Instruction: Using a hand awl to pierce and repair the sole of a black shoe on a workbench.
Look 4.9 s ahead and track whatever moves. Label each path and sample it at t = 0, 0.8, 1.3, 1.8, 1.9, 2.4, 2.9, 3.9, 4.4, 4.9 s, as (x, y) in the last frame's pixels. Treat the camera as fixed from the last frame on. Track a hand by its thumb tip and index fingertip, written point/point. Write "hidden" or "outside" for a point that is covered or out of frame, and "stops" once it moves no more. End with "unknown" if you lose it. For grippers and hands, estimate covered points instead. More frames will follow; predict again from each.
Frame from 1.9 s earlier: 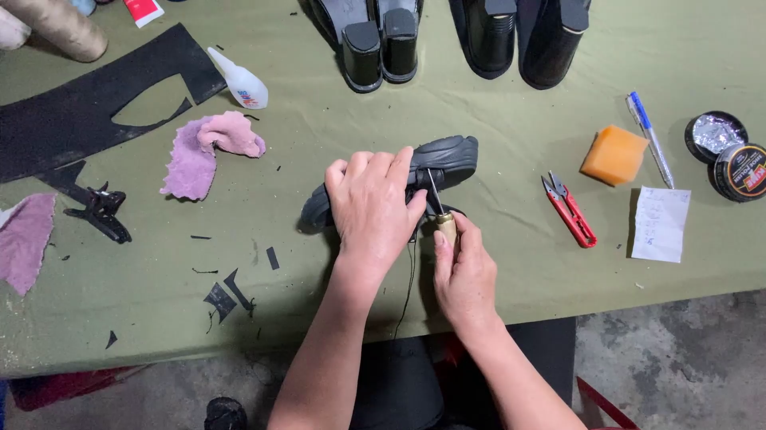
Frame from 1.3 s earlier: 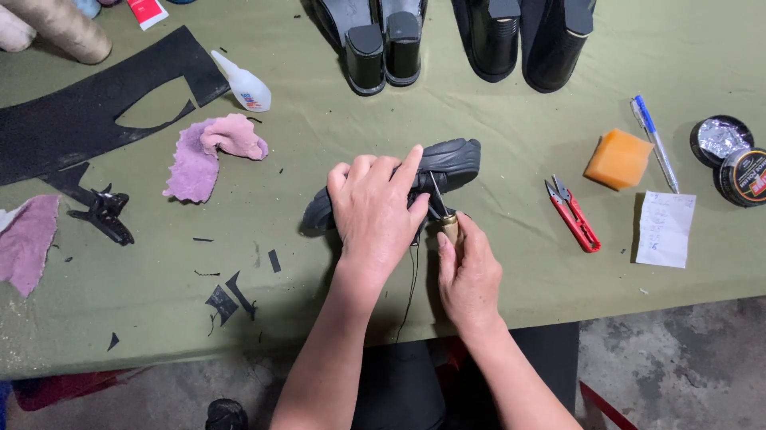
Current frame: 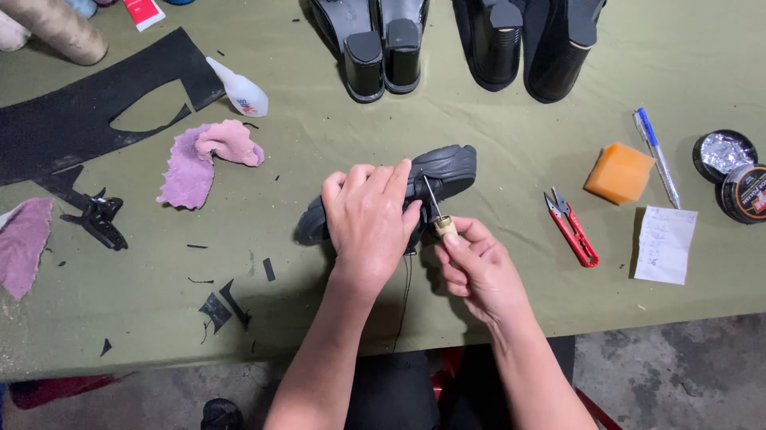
black sandal: (399, 195) (398, 194) (399, 196) (400, 197) (401, 196) (403, 202) (405, 204) (405, 213) stops
wooden-handled awl: (444, 226) (444, 220) (445, 222) (444, 216) (445, 216) (446, 225) (442, 233) (439, 247) stops
left hand: (415, 203)/(406, 164) (414, 200)/(404, 163) (414, 204)/(404, 166) (417, 203)/(405, 167) (416, 205)/(406, 165) (420, 209)/(410, 171) (419, 207)/(415, 172) (416, 212)/(417, 185) stops
right hand: (447, 234)/(441, 220) (449, 227)/(439, 217) (447, 225)/(439, 217) (440, 230)/(452, 209) (443, 226)/(445, 209) (448, 240)/(450, 219) (449, 241)/(427, 228) (442, 258)/(428, 245) (449, 260)/(442, 242) (443, 259)/(436, 245)

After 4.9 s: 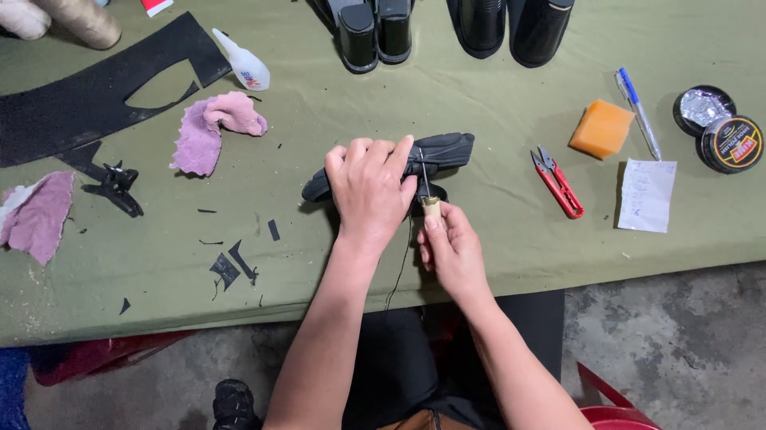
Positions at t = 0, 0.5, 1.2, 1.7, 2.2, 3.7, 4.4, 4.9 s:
wooden-handled awl: (430, 205) (428, 207) (438, 204) (429, 210) (435, 203) (437, 189) stops
left hand: (406, 172)/(409, 144) (403, 171)/(407, 143) (406, 171)/(411, 145) (408, 172)/(411, 144) (414, 186)/(407, 139) (414, 162)/(402, 138) (413, 159)/(403, 136) (415, 164)/(400, 165)
right hand: (433, 216)/(427, 205) (430, 217)/(417, 208) (434, 218)/(443, 203) (430, 217)/(416, 208) (437, 218)/(436, 212) (435, 205)/(446, 195) (434, 199)/(436, 192) (434, 202)/(437, 195)

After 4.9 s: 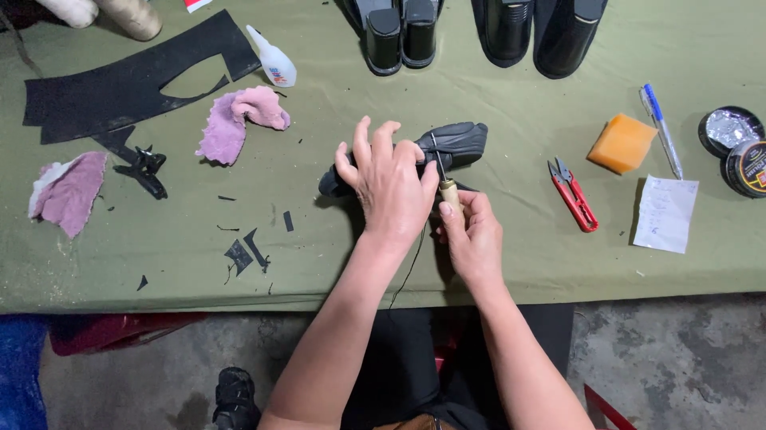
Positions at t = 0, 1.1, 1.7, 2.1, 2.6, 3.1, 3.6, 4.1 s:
left hand: (430, 166)/(415, 165) (398, 136)/(401, 148) (407, 120)/(417, 134) (408, 136)/(412, 145) (408, 133)/(411, 146) (414, 113)/(425, 132) (404, 126)/(413, 145) (417, 144)/(417, 153)

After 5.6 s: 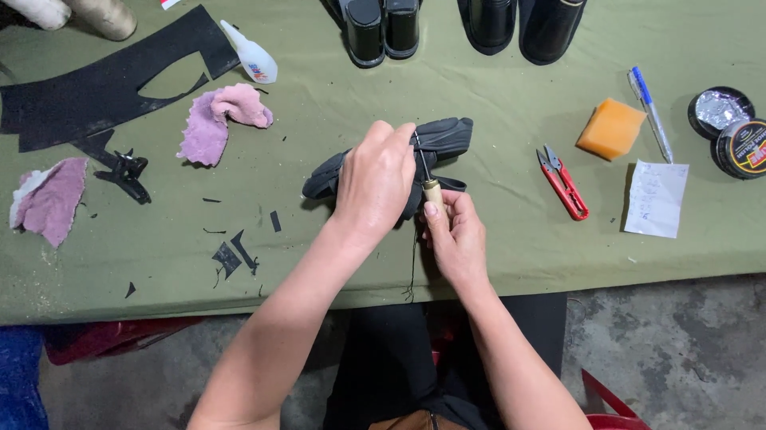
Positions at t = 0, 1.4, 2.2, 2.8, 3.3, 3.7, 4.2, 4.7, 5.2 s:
black sandal: (393, 166) (400, 168) (402, 173) (403, 179) (402, 180) (401, 181) (401, 183) (397, 169) (396, 159)
wooden-handled awl: (432, 190) (434, 192) (435, 200) (439, 205) (436, 209) (431, 214) (435, 216) (433, 199) (434, 188)
left hand: (405, 149)/(411, 129) (418, 151)/(410, 135) (417, 154)/(418, 150) (419, 159)/(417, 155) (418, 160)/(417, 157) (418, 160)/(416, 160) (419, 163)/(417, 161) (414, 149)/(410, 150) (416, 144)/(411, 137)
right hand: (433, 204)/(435, 197) (431, 210)/(438, 203) (430, 215)/(443, 211) (436, 225)/(444, 219) (430, 228)/(437, 222) (433, 229)/(421, 227) (435, 231)/(430, 231) (430, 214)/(430, 213) (433, 198)/(425, 201)

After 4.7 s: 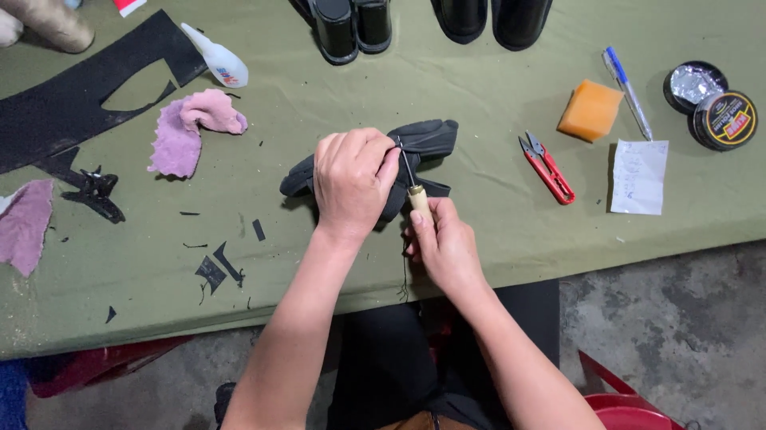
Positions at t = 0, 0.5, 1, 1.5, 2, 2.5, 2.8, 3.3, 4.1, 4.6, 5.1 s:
right hand: (416, 211)/(416, 210) (418, 194)/(410, 198) (423, 185)/(401, 193) (422, 188)/(418, 202) (422, 196)/(429, 198) (422, 197)/(408, 209) (422, 200)/(433, 200) (424, 202)/(404, 213) (420, 202)/(404, 209) (428, 202)/(427, 202) (421, 206)/(434, 204)

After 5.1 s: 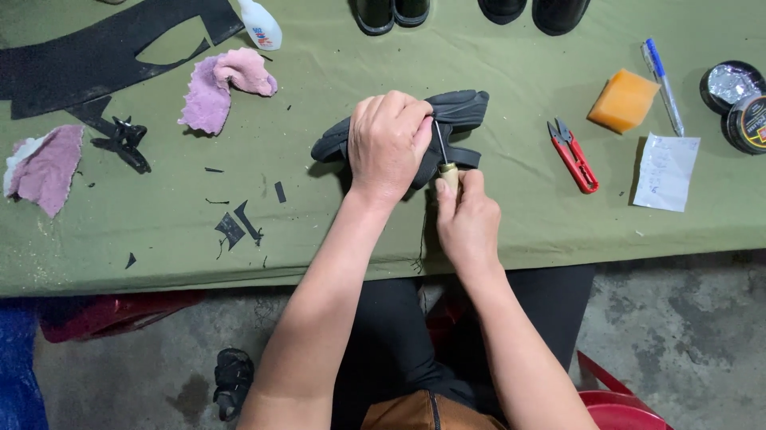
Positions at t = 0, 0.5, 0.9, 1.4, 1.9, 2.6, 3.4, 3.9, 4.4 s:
right hand: (443, 183)/(456, 183) (463, 177)/(437, 192) (448, 181)/(441, 192) (436, 183)/(441, 197) (466, 176)/(445, 197) (444, 186)/(463, 192) (435, 186)/(452, 192) (446, 185)/(435, 201) (442, 189)/(451, 197)

